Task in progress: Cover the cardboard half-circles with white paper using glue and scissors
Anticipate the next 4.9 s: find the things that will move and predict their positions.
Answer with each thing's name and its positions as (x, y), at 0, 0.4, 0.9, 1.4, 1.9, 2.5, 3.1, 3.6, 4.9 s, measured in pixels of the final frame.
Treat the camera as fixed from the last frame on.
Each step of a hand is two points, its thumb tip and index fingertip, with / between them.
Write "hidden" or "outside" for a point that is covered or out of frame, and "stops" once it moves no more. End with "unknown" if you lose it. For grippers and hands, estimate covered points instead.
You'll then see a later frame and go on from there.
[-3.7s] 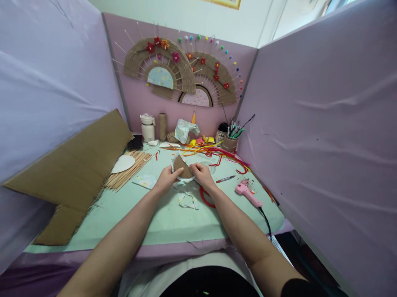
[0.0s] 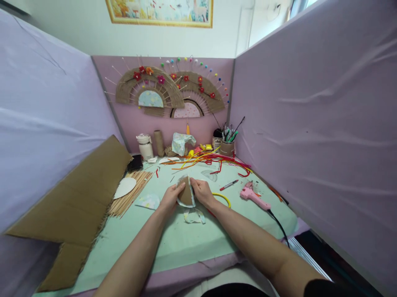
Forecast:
paper-covered cardboard half-circle: (186, 193) (185, 197) (185, 201) (191, 176) (184, 181) (177, 178) (171, 177) (177, 179) (181, 182)
scissors with red and yellow handles: (215, 197) (215, 197) (215, 197) (215, 197) (215, 197) (206, 197) (216, 188) (212, 194) (212, 194)
left hand: (187, 183)/(188, 186) (188, 185)/(189, 187) (189, 188)/(190, 190) (187, 183)/(192, 182) (183, 180)/(185, 179) (175, 177)/(175, 175) (170, 177)/(172, 175) (175, 179)/(177, 177) (180, 182)/(183, 179)
right hand: (190, 179)/(194, 190) (189, 180)/(194, 187) (188, 179)/(193, 189) (204, 168)/(202, 178) (194, 172)/(194, 185) (215, 205)/(217, 202) (219, 201)/(220, 190) (214, 202)/(217, 194) (213, 202)/(216, 190)

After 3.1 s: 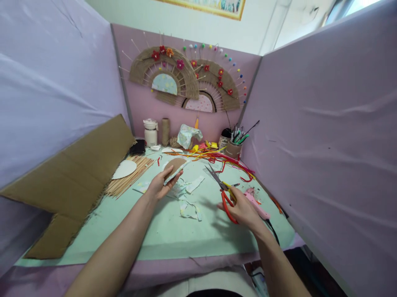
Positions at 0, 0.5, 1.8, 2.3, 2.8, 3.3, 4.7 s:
paper-covered cardboard half-circle: (174, 167) (180, 170) (184, 174) (185, 175) (181, 171) (177, 167) (182, 176)
scissors with red and yellow handles: (223, 187) (220, 193) (219, 193) (220, 195) (225, 192) (219, 193) (210, 195)
left hand: (173, 168)/(175, 165) (178, 170)/(180, 168) (183, 174)/(186, 172) (184, 175)/(187, 174) (176, 168)/(179, 167) (179, 171)/(179, 168) (184, 177)/(184, 174)
right hand: (220, 201)/(222, 190) (215, 200)/(218, 193) (214, 201)/(218, 189) (216, 202)/(220, 202) (221, 197)/(225, 202) (217, 200)/(221, 192) (211, 202)/(215, 193)

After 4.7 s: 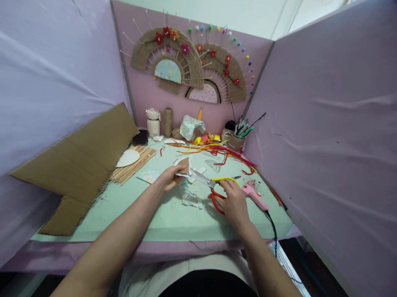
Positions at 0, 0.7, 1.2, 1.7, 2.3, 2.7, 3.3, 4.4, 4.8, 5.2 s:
paper-covered cardboard half-circle: (184, 166) (185, 168) (184, 165) (184, 163) (208, 164) (196, 167) (188, 164) (189, 163) (186, 161) (184, 160)
scissors with red and yellow handles: (212, 185) (210, 186) (219, 180) (213, 187) (213, 191) stops
left hand: (186, 167)/(186, 164) (188, 170)/(184, 170) (187, 167)/(187, 163) (189, 168)/(188, 162) (195, 173)/(197, 167) (192, 166)/(198, 168) (182, 158)/(190, 157) (186, 160)/(191, 159) (183, 158)/(188, 157) (182, 157)/(186, 155)
right hand: (212, 192)/(216, 183) (214, 193)/(214, 185) (218, 188)/(221, 185) (217, 190)/(218, 191) (213, 172)/(214, 172) (201, 174)/(202, 173) (199, 171)/(196, 175) (199, 173)/(200, 172) (218, 174)/(217, 173) (249, 195)/(256, 192)

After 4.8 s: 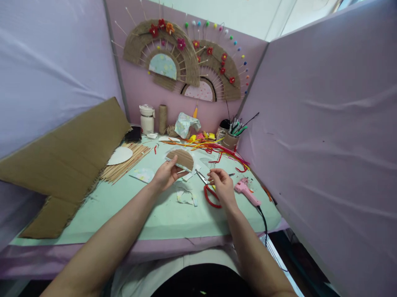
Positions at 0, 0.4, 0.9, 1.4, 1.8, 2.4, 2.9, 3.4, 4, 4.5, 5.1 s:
paper-covered cardboard half-circle: (181, 159) (179, 158) (179, 159) (179, 160) (179, 160) (179, 160) (181, 160) (181, 162) (183, 163) (184, 164) (186, 167)
pink hot glue gun: (246, 192) (245, 188) (239, 170) (215, 181) (212, 182) (212, 182) (213, 181) (215, 180) (216, 179) stops
left hand: (177, 156)/(183, 155) (176, 155)/(180, 153) (176, 154)/(179, 156) (177, 155)/(179, 156) (177, 155)/(180, 157) (177, 156)/(180, 157) (179, 156)/(181, 157) (180, 157)/(183, 158) (181, 158)/(184, 160) (182, 159)/(186, 162) (185, 162)/(189, 165)
right hand: (213, 172)/(212, 170) (242, 192)/(248, 189) (237, 178)/(231, 177) (217, 187)/(210, 193) (215, 187)/(209, 196) (215, 187)/(210, 196) (216, 187)/(211, 195) (216, 187)/(212, 194) (218, 186)/(213, 191) stops

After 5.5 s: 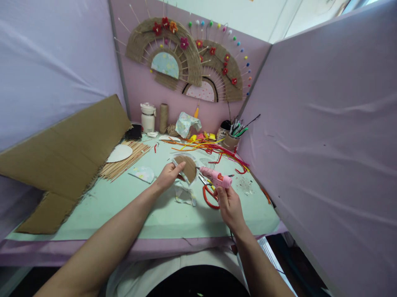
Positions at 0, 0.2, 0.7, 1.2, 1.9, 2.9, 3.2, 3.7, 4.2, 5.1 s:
paper-covered cardboard half-circle: (187, 167) (187, 168) (189, 171) (191, 174) (181, 158) (178, 153) (177, 154) (182, 156) (181, 157) (183, 162)
pink hot glue gun: (218, 179) (218, 179) (219, 179) (220, 179) (240, 189) (243, 192) stops
left hand: (187, 163)/(190, 168) (188, 164)/(190, 170) (190, 166)/(191, 175) (193, 171)/(193, 178) (179, 157)/(182, 156) (175, 154)/(178, 150) (176, 154)/(179, 153) (180, 157)/(183, 155) (180, 157)/(184, 156) (182, 160)/(186, 159)
right hand: (219, 185)/(214, 192) (219, 185)/(215, 192) (220, 185)/(215, 191) (220, 186)/(214, 191) (242, 191)/(246, 189) (192, 154)/(189, 162) (192, 155)/(188, 160) (193, 153)/(188, 155) (194, 156)/(193, 165) (193, 157)/(194, 166)

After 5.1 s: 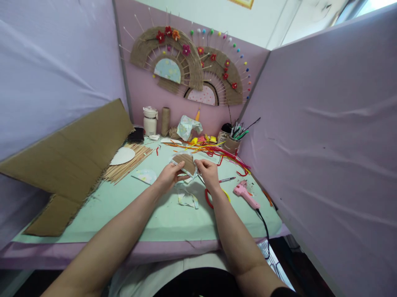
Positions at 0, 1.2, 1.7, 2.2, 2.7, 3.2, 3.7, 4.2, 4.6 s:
paper-covered cardboard half-circle: (185, 164) (189, 172) (186, 167) (185, 166) (181, 162) (184, 164) (187, 166) (191, 167) (192, 167)
pink hot glue gun: (245, 194) (245, 194) (245, 194) (245, 194) (245, 194) (243, 191) (240, 174) (209, 181) (209, 182)
left hand: (185, 163)/(189, 161) (191, 169)/(193, 171) (188, 163)/(190, 165) (187, 163)/(189, 163) (182, 157)/(183, 159) (185, 161)/(186, 161) (188, 164)/(189, 164) (193, 170)/(191, 176) (193, 171)/(191, 177)

